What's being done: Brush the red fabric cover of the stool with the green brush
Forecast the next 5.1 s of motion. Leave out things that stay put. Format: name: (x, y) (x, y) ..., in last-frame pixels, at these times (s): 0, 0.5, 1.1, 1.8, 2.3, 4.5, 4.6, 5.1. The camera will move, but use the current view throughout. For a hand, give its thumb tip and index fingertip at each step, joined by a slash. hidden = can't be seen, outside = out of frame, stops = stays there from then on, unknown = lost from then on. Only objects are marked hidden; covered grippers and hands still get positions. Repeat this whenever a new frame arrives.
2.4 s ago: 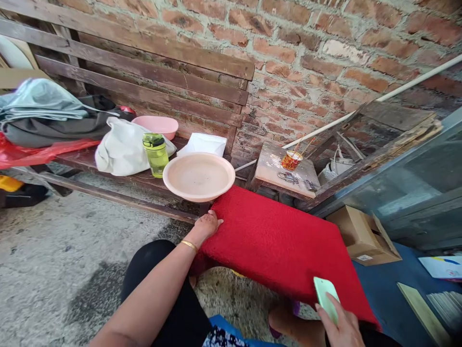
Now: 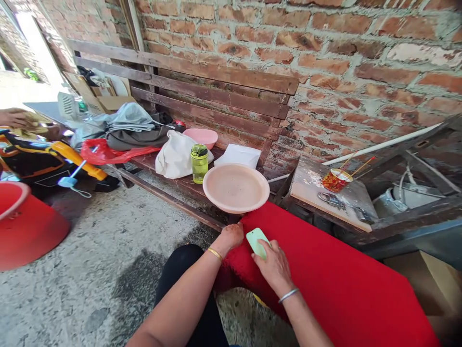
light green brush: (259, 243) (266, 241) (312, 258) (277, 234) (383, 311) outside (370, 341) outside
left hand: (240, 230)/(239, 228) (239, 230)/(240, 227) (273, 275)/(271, 248) (257, 237)/(263, 233) (266, 248)/(267, 244) (262, 251)/(263, 240) stops
right hand: (258, 254)/(259, 241) (264, 251)/(265, 240) (312, 264)/(312, 257) (276, 244)/(277, 234) (374, 307)/(381, 309) outside outside/(366, 339) outside

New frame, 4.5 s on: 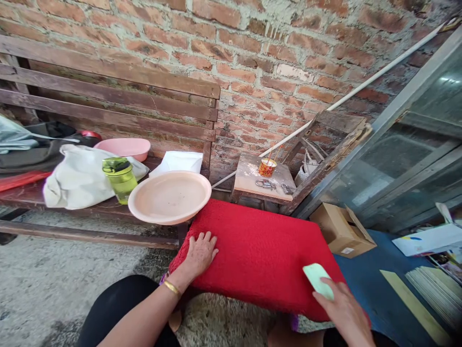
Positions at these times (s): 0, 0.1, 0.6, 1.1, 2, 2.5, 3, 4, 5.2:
light green brush: (319, 281) (298, 278) (353, 304) (353, 314) (275, 233) (254, 209) (318, 231) (334, 245) (297, 240)
right hand: (318, 291)/(318, 281) (299, 292)/(297, 278) (350, 308)/(354, 301) (362, 331)/(355, 316) (275, 240)/(273, 235) (254, 215)/(256, 210) (315, 232)/(318, 231) (328, 247)/(327, 243) (295, 247)/(293, 241)

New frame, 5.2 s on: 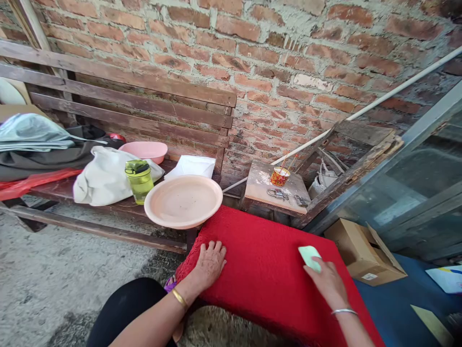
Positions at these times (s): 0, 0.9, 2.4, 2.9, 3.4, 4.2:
light green brush: (311, 258) hidden (219, 247) (250, 261) (281, 276) (269, 281)
left hand: (223, 259)/(225, 249) (224, 260)/(225, 249) (191, 250)/(193, 244) (193, 249)/(195, 246) stops

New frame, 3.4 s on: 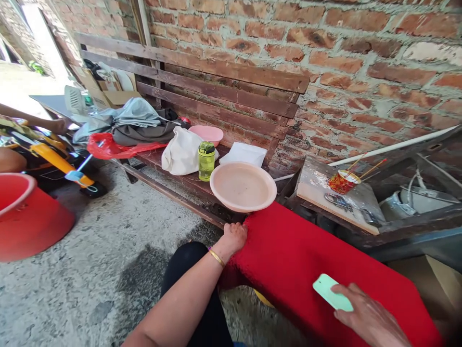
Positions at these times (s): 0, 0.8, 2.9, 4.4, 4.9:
light green brush: (333, 293) (319, 293) (401, 338) hidden outside
left hand: (243, 232)/(243, 230) (243, 231)/(242, 229) (245, 233)/(242, 228) (254, 232)/(245, 218) (254, 230)/(244, 218)
right hand: (343, 311)/(334, 290) (325, 309)/(318, 293) outside/(396, 337) unknown

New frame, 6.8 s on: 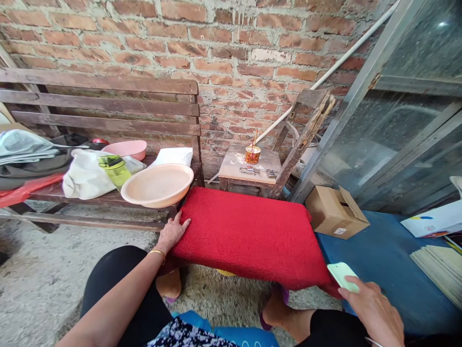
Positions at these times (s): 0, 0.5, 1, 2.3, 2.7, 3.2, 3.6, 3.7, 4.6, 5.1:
light green brush: (344, 278) (350, 275) (290, 241) (272, 238) (296, 241) (300, 251) (230, 240) (234, 241) hidden hidden
right hand: (341, 282)/(340, 276) (342, 275)/(345, 272) (292, 250)/(291, 242) (274, 247)/(275, 239) (291, 247)/(297, 243) (294, 253)/(300, 247) (230, 249)/(229, 239) (238, 250)/(237, 240) unknown

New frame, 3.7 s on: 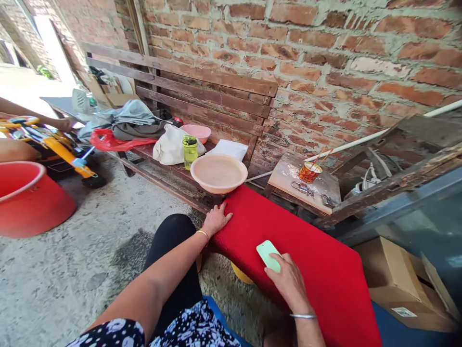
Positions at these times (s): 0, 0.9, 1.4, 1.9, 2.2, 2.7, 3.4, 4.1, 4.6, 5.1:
light green brush: (270, 256) hidden hidden (284, 225) (248, 192) (251, 195) (255, 201) (254, 201) (253, 202) (328, 246)

